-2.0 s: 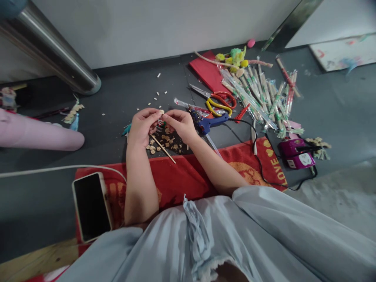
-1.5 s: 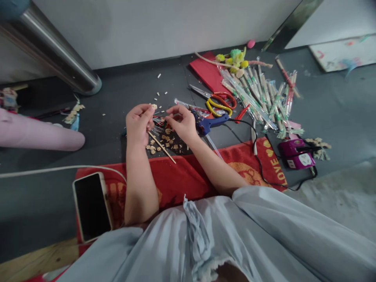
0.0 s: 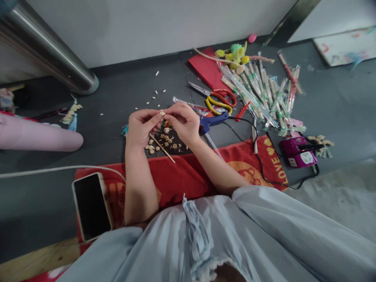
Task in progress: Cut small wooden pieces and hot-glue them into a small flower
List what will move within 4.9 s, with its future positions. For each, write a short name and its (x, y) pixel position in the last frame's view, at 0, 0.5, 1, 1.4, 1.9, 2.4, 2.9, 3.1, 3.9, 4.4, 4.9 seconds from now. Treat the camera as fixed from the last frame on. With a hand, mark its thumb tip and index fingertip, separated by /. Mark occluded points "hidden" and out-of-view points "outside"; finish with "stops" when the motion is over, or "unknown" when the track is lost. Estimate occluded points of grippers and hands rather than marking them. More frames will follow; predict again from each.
right hand: (164, 114)/(162, 114) (165, 114)/(163, 114) (164, 114)/(164, 113) (164, 115)/(163, 114) (165, 116)/(165, 116) (167, 117)/(164, 121) (167, 118)/(165, 122) (166, 118)/(166, 119) (166, 116)/(164, 116) (166, 116)/(167, 118) (168, 117)/(169, 119)

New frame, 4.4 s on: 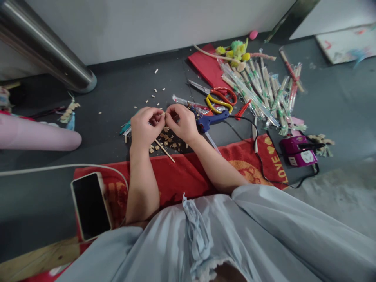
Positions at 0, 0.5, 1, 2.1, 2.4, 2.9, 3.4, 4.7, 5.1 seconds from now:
small wooden flower ornament with teal tassel: (163, 112) (161, 111) (152, 106) (163, 112) (162, 113) (163, 113) (164, 110) (162, 116) (160, 113)
left hand: (162, 116)/(164, 116) (159, 115)/(159, 113) (152, 104)/(150, 106) (163, 114)/(161, 113) (165, 115)/(160, 114) (166, 115)/(160, 114) (164, 115)/(162, 112) (165, 115)/(163, 116) (164, 114)/(161, 116)
right hand: (166, 114)/(167, 117) (168, 115)/(169, 117) (164, 114)/(167, 121) (165, 114)/(164, 114) (165, 113)/(163, 113) (164, 113)/(161, 112) (167, 111)/(164, 109) (163, 117)/(160, 114) (162, 116)/(161, 113)

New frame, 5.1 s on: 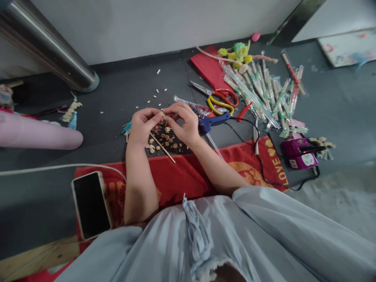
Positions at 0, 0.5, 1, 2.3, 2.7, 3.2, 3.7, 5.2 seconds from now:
blue hot glue gun: (206, 123) (206, 123) (206, 123) (206, 123) (206, 123) (206, 123) (206, 123) (206, 115)
right hand: (164, 116)/(163, 113) (167, 117)/(165, 118) (169, 118)/(167, 120) (167, 115)/(162, 112) (165, 114)/(162, 112) (165, 114)/(164, 112) (171, 119)/(165, 113) (217, 120)/(209, 109)

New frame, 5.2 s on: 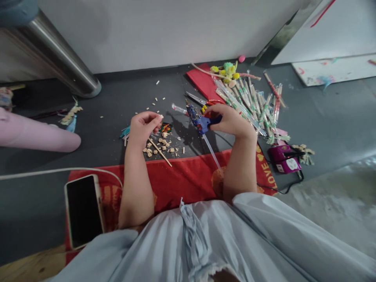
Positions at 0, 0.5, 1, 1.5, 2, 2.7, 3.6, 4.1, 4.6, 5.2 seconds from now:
small wooden flower ornament with teal tassel: (161, 117) (158, 114) (156, 112) (157, 113) (158, 113) (158, 113) (158, 114) (155, 111) stops
blue hot glue gun: (201, 122) (198, 101) (196, 103) (194, 104) stops
left hand: (163, 117)/(160, 119) (161, 114)/(158, 116) (159, 113)/(156, 114) (160, 114)/(156, 114) (160, 114)/(157, 114) (160, 116)/(157, 115) (161, 114)/(158, 114) (158, 113)/(158, 112) stops
right hand: (211, 127)/(203, 117) (201, 114)/(191, 113) (203, 107)/(192, 121) (200, 108)/(191, 123) (200, 109)/(194, 124) (201, 108)/(196, 124) (201, 108)/(195, 123) (200, 108)/(191, 123) stops

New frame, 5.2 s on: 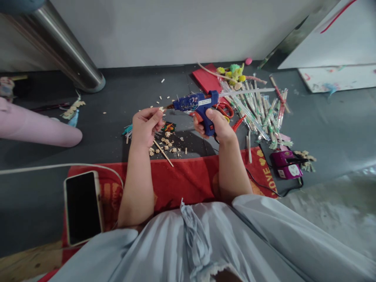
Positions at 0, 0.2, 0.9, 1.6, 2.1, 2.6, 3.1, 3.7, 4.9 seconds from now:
small wooden flower ornament with teal tassel: (161, 109) (161, 109) (161, 109) (160, 108) (160, 107) (160, 108) (160, 108) (160, 107) (168, 116)
blue hot glue gun: (200, 104) (200, 104) (211, 104) (200, 122) (214, 124) stops
small cut wooden piece: hidden hidden hidden hidden hidden hidden hidden (170, 129) (174, 122)
left hand: (164, 110)/(161, 111) (164, 110)/(161, 111) (163, 109)/(161, 109) (163, 106)/(161, 108) (164, 106)/(161, 108) (163, 106)/(161, 109) (163, 106)/(161, 109) (162, 107)/(161, 108) (171, 115)/(167, 118)
right hand: (207, 109)/(196, 123) (207, 109)/(197, 123) (208, 115)/(208, 113) (211, 126)/(202, 116) (193, 136)/(189, 135) (176, 137)/(169, 137) (175, 135)/(166, 131) (172, 133)/(171, 135) (175, 123)/(174, 124)

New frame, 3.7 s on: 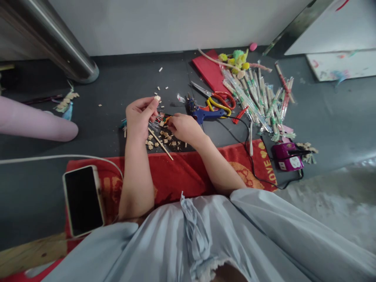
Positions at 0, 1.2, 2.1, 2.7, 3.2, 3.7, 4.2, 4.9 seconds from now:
small wooden flower ornament with teal tassel: (157, 98) (166, 107) (169, 113) (169, 113) (167, 109) (168, 107) (168, 108) (170, 110)
small cut wooden piece: (169, 122) (172, 114) (172, 113) (171, 114) (169, 109) (169, 107) (170, 107) (172, 110)
left hand: (160, 97)/(158, 99) (169, 107)/(166, 109) (172, 113)/(167, 114) (173, 116)/(167, 116) (170, 110)/(167, 114) (171, 108)/(167, 109) (172, 110)/(167, 109) (174, 112)/(168, 110)
right hand: (171, 126)/(170, 128) (173, 114)/(173, 116) (174, 114)/(174, 114) (173, 115)/(173, 115) (173, 112)/(171, 109) (166, 114)/(169, 111) (183, 99)/(178, 105) (181, 100)/(178, 102)

